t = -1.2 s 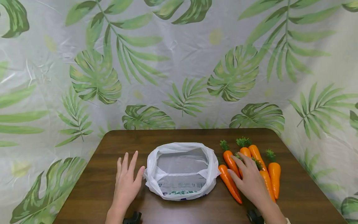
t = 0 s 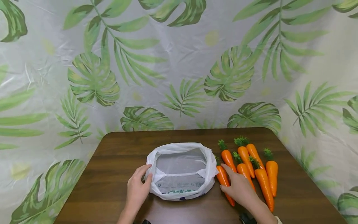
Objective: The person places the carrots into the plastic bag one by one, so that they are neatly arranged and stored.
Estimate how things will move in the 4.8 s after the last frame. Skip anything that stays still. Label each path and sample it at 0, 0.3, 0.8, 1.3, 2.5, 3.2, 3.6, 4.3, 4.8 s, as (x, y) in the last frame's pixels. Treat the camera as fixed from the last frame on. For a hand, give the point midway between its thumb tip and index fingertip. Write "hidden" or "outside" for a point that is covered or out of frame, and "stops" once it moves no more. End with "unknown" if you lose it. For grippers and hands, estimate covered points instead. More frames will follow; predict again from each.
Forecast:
orange carrot with green top: (225, 182) (225, 181) (226, 173) (223, 167) (186, 145) (184, 158) stops
right hand: (223, 173) (225, 170) (227, 164) (225, 158) (187, 145) (186, 158) (187, 158) (186, 156) (188, 150)

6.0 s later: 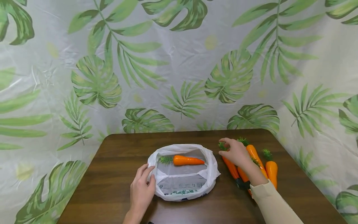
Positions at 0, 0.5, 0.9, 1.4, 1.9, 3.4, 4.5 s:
orange carrot with green top: (230, 166) (230, 166) (224, 166) (222, 164) (225, 163) (222, 154) (200, 148)
right hand: (220, 146) (226, 153) (226, 156) (224, 157) (225, 157) (223, 146) (200, 140)

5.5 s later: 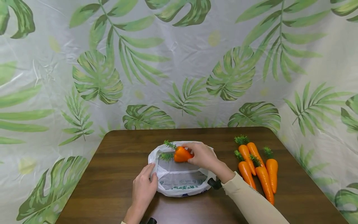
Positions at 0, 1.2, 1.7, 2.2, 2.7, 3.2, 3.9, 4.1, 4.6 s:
orange carrot with green top: (187, 155) (184, 165) stops
right hand: (187, 153) (186, 163) (189, 162) (191, 157) (200, 152) (214, 152) (231, 156) (234, 158) (239, 162)

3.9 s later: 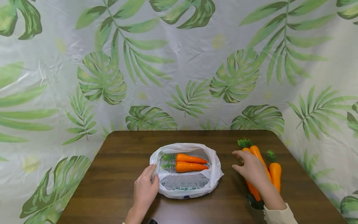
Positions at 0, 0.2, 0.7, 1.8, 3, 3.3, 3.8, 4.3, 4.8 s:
orange carrot with green top: (251, 187) (251, 187) (250, 181) (244, 182) (243, 180) (243, 177) (241, 171) (231, 164) (223, 162)
right hand: (233, 158) (237, 161) (241, 165) (239, 172) (236, 168) (236, 165) (233, 158) (225, 153) (215, 152)

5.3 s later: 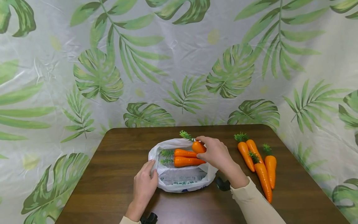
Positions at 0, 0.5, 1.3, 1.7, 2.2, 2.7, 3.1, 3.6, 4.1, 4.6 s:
orange carrot with green top: (204, 151) (190, 155) (183, 169) (183, 171) (183, 170) stops
right hand: (198, 147) (186, 153) (181, 168) (181, 169) (184, 168) (185, 166) (189, 160) (202, 154) (221, 148) (244, 147)

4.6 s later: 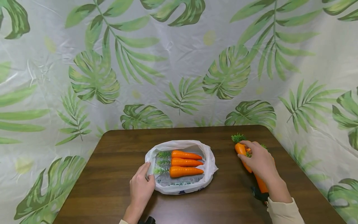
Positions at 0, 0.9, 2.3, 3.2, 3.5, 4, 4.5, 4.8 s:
orange carrot with green top: (268, 171) (268, 171) (270, 172) (270, 167) (267, 165) (261, 159) (252, 155) (245, 152)
right hand: (240, 148) (262, 155) (268, 161) (269, 156) (266, 154) (260, 149) (250, 144) (243, 142)

